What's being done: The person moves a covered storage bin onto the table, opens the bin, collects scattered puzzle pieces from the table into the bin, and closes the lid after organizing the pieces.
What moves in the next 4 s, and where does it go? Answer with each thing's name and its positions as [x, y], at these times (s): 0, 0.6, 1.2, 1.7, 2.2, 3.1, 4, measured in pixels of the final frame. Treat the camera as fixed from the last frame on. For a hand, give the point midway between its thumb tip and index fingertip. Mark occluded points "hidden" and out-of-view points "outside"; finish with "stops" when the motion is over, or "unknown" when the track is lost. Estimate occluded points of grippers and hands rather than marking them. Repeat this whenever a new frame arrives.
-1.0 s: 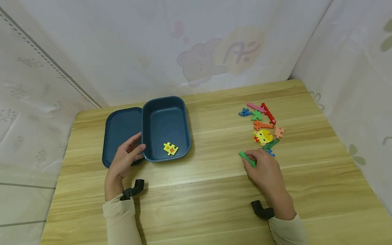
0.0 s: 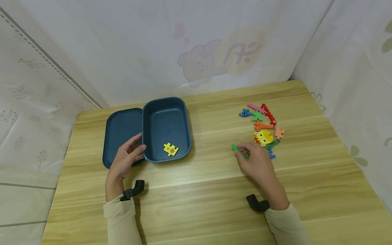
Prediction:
long green puzzle piece: [239, 152] [233, 146] [227, 142] [223, 136] [214, 133] [206, 125] [194, 126]
right hand: [243, 151] [236, 146] [231, 142] [226, 136] [217, 132] [209, 125] [199, 126]

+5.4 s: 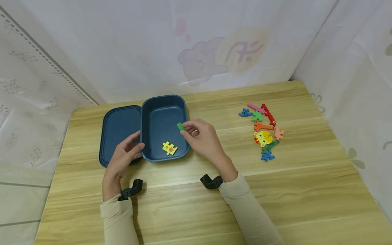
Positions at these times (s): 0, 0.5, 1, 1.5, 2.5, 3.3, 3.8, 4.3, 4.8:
long green puzzle piece: [183, 129] [178, 132] [176, 136] [176, 137] [175, 140] stops
right hand: [188, 131] [184, 135] [180, 138] [179, 138] [200, 126] [224, 132] [231, 134] [242, 132] [253, 131]

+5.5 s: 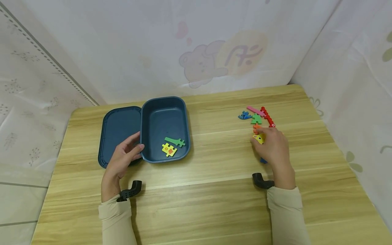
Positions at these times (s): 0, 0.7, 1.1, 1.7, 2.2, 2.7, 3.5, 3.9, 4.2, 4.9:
yellow animal head puzzle piece: [260, 139] [260, 140] [260, 140] [259, 140] [258, 140] [256, 138] [251, 134] [243, 126] [238, 126] [229, 125]
right hand: [262, 136] [261, 138] [262, 140] [262, 141] [261, 140] [260, 138] [255, 132] [247, 125] [241, 125] [231, 124]

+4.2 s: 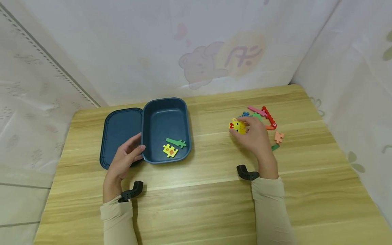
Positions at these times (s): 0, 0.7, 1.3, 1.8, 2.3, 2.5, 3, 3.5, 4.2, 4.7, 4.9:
yellow animal head puzzle piece: [238, 127] [229, 126] [217, 126] [212, 127] [205, 128] [201, 129] [191, 132] [185, 136] [181, 138] [179, 139] [178, 142]
right hand: [242, 125] [232, 125] [219, 126] [214, 126] [207, 128] [203, 130] [193, 133] [187, 137] [183, 139] stops

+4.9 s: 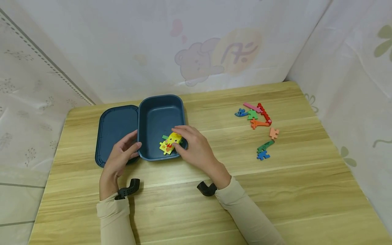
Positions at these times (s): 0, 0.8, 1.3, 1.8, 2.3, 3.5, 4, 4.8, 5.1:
right hand: [179, 138] [183, 138] [196, 130] [205, 124] [215, 121] [237, 117] [245, 118] [254, 120] [255, 121]

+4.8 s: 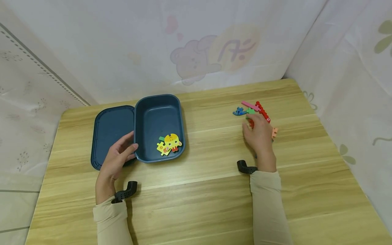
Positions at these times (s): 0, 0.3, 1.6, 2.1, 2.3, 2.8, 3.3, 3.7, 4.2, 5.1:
long orange puzzle piece: [252, 123] [252, 123] [256, 125] [254, 124] [255, 124] [254, 125] [253, 124] [253, 123] [246, 122] [237, 120]
right hand: [252, 119] [253, 120] [260, 124] [259, 126] [258, 126] [257, 126] [257, 122] [256, 121] [248, 120] [238, 118]

